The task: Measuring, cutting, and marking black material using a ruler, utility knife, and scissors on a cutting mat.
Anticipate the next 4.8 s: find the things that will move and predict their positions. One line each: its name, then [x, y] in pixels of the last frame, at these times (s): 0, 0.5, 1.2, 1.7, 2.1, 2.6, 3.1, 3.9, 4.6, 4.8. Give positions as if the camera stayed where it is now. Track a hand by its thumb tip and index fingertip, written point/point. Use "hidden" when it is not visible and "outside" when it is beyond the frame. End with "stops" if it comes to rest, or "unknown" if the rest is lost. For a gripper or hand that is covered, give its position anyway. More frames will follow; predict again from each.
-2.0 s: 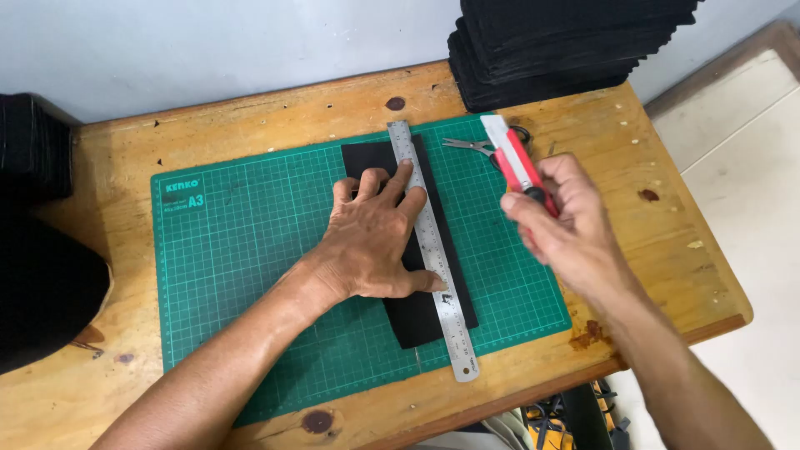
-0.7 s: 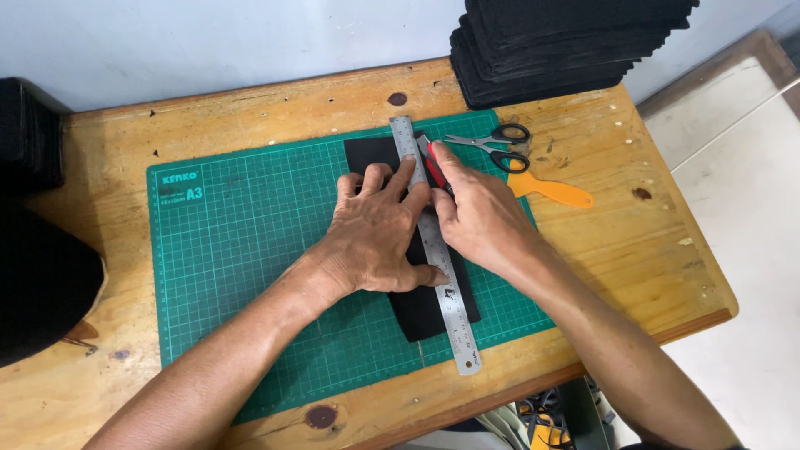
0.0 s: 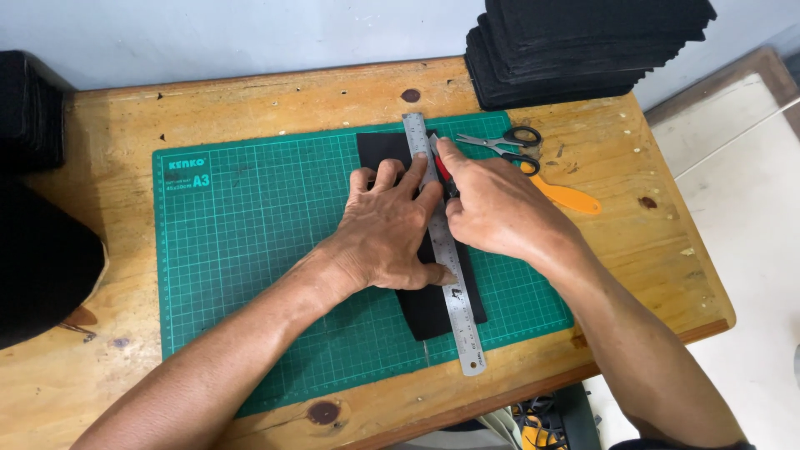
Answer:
red utility knife: [442, 169] [448, 178] [457, 192] [467, 225] [480, 266] [487, 304] [495, 328] [511, 374] [494, 351] [540, 370]
right hand: [451, 205]/[451, 142] [454, 193]/[444, 138] [470, 216]/[452, 160] [483, 250]/[457, 195] [494, 295]/[465, 220] [506, 333]/[469, 253] [518, 356]/[471, 281] [519, 395]/[479, 311] [537, 434]/[495, 344] [554, 416]/[517, 316]

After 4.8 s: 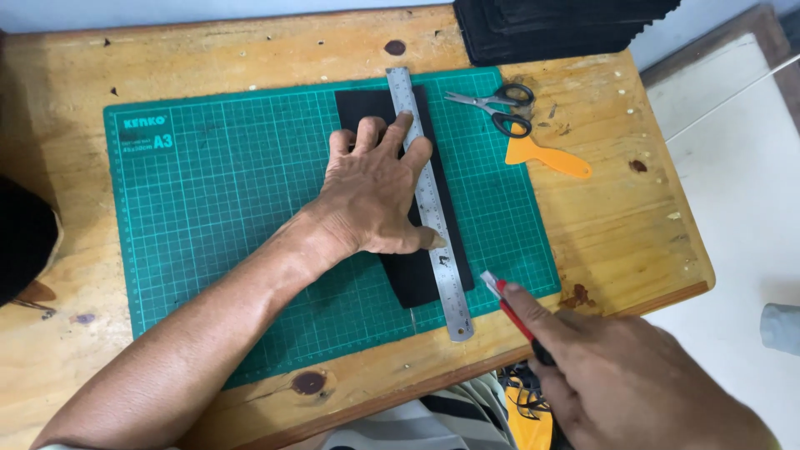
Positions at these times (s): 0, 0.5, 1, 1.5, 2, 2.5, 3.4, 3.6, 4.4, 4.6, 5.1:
red utility knife: [526, 331] [453, 125] [450, 130] [433, 126] [430, 130] [430, 125] [458, 185] [460, 203] [479, 283] [484, 299] [494, 333]
right hand: [539, 375]/[505, 278] [444, 143]/[443, 86] [442, 151]/[439, 95] [437, 152]/[434, 94] [437, 163]/[435, 101] [435, 145]/[425, 93] [470, 211]/[446, 153] [474, 232]/[451, 175] [498, 310]/[462, 237] [503, 324]/[462, 251] [512, 361]/[467, 286]

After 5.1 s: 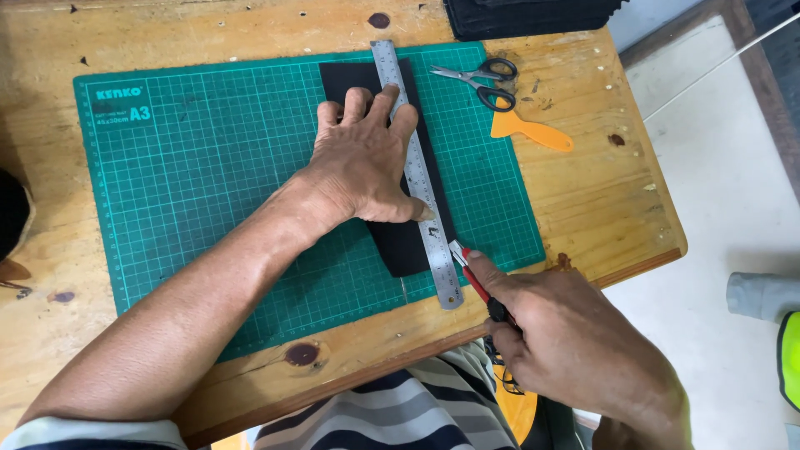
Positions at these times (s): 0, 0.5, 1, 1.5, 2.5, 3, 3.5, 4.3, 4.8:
red utility knife: [486, 296] [495, 318] [553, 145] [531, 159] stops
black rectangular material piece: [404, 184] [404, 185] [401, 184] [399, 184] [397, 185] [399, 187] [398, 185] [382, 173] [379, 169]
thin black material strip: hidden hidden hidden hidden [478, 68] [545, 83] [611, 130] [665, 238] hidden
left hand: [428, 222]/[407, 127] [429, 223]/[408, 129] [429, 219]/[402, 137] [427, 221]/[401, 132] [426, 220]/[401, 136] [428, 220]/[404, 130] [428, 218]/[402, 131] [385, 143]/[342, 84] [365, 123]/[326, 32]
right hand: [504, 321]/[459, 253] [504, 346]/[469, 272] [536, 180]/[544, 127] [454, 240]/[453, 207] [565, 71]/[562, 72] [625, 90]/[636, 102] [638, 184]/[632, 212] [674, 280]/[667, 275] [447, 251]/[445, 206]

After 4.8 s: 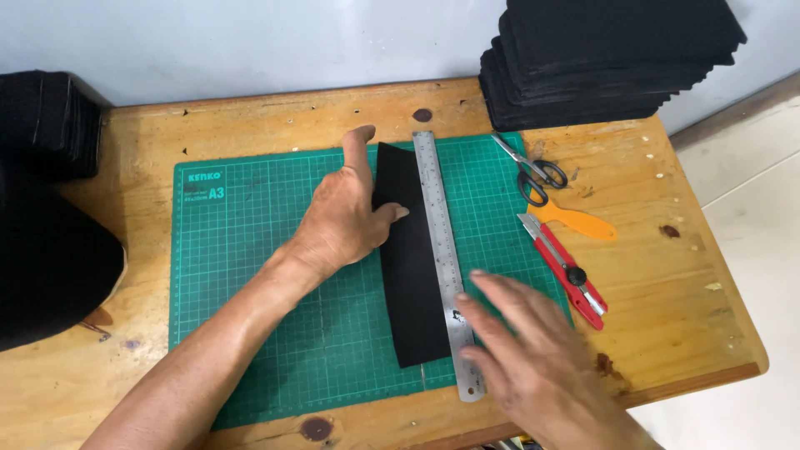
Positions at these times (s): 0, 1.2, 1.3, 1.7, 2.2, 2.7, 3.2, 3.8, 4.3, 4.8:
steel ruler: [446, 262] [498, 234] [499, 238] [498, 238] [499, 237] [496, 231] stops
black rectangular material piece: [410, 255] [328, 240] [328, 240] [329, 237] [330, 236] [330, 238] [348, 250] [353, 255] [348, 260] [341, 261]
orange plastic scraper: [570, 219] [570, 219] [570, 219] [570, 219] [570, 219] [571, 221] [589, 241] [395, 285] [366, 203] [350, 183]
left hand: [400, 213]/[373, 137] [289, 190]/[283, 173] [283, 190]/[280, 171] [281, 187]/[281, 176] [286, 186]/[281, 176] [298, 203]/[287, 174] [323, 216]/[287, 179] [354, 274]/[312, 190] [352, 300]/[308, 193] [349, 296]/[293, 187]
right hand: [468, 346]/[468, 300] [498, 275]/[502, 249] [499, 273]/[506, 252] [498, 272]/[507, 252] [509, 278]/[511, 257] [587, 237]/[587, 212] [607, 272]/[620, 274] [421, 311]/[404, 280] [381, 233]/[374, 218] [367, 209]/[365, 205]

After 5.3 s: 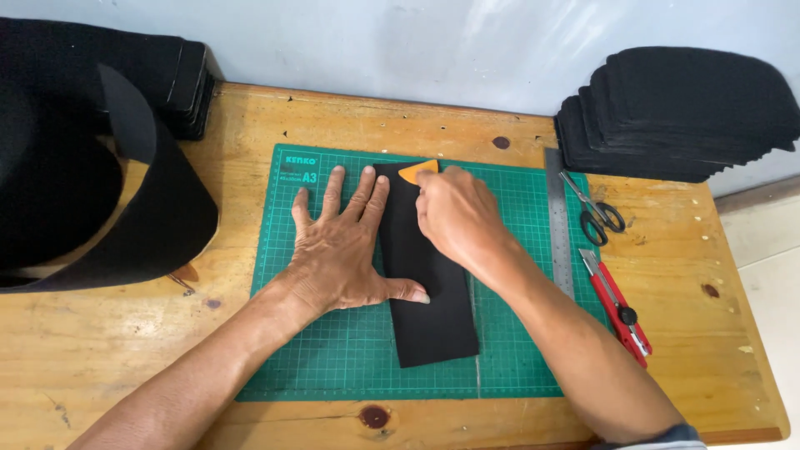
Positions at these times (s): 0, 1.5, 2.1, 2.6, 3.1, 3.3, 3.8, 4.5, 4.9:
orange plastic scraper: [421, 172] [361, 174] [419, 215] [474, 369] [422, 300] [439, 354] [428, 357] [465, 313] [535, 379]
left hand: [428, 297]/[381, 179] [408, 332]/[380, 264] [388, 216]/[402, 193] [393, 228]/[403, 200] [392, 225]/[402, 201] [393, 226]/[403, 202] [393, 227]/[401, 204] [396, 230]/[402, 204] [390, 210]/[393, 159]
right hand: [426, 195]/[422, 190] [379, 183]/[392, 200] [439, 226]/[434, 230] [503, 390]/[470, 374] [439, 324]/[422, 301] [470, 382]/[441, 360] [464, 396]/[426, 357] [492, 332]/[467, 327] [539, 398]/[522, 351]

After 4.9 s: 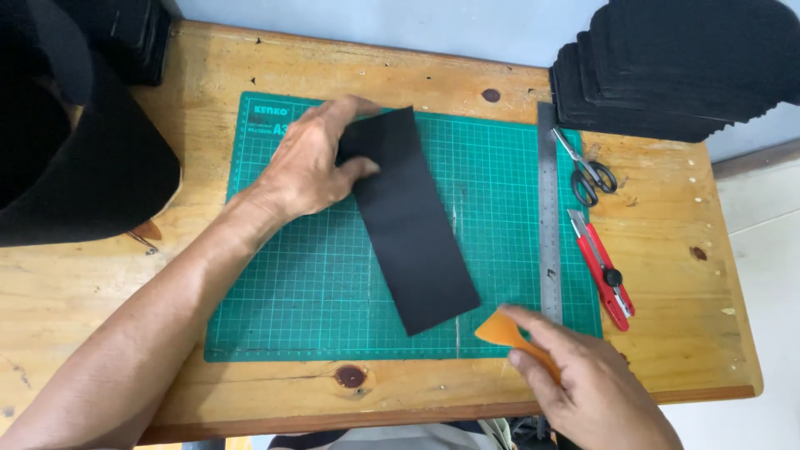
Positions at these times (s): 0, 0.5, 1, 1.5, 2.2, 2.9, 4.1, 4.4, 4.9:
black rectangular material piece: [408, 221] [361, 27] [411, 223] [410, 251] [398, 244] [398, 248] [397, 246] [396, 222] [393, 248]
orange plastic scraper: [514, 337] [522, 297] [523, 293] [459, 249] [434, 250] [432, 125] [389, 133] [382, 253] [376, 126]
left hand: [367, 163]/[370, 107] [282, 39]/[283, 38] [346, 293]/[369, 284] [424, 423]/[422, 317] [416, 416]/[410, 318] [417, 414]/[412, 315] [405, 400]/[409, 317] [393, 368]/[402, 318] [412, 412]/[408, 316]
right hand: [517, 355]/[502, 310] [518, 313]/[522, 269] [520, 314]/[516, 274] [467, 274]/[450, 243] [437, 272]/[427, 240] [449, 140]/[441, 129] [409, 145]/[394, 144] [390, 283]/[377, 245] [397, 148]/[384, 132]

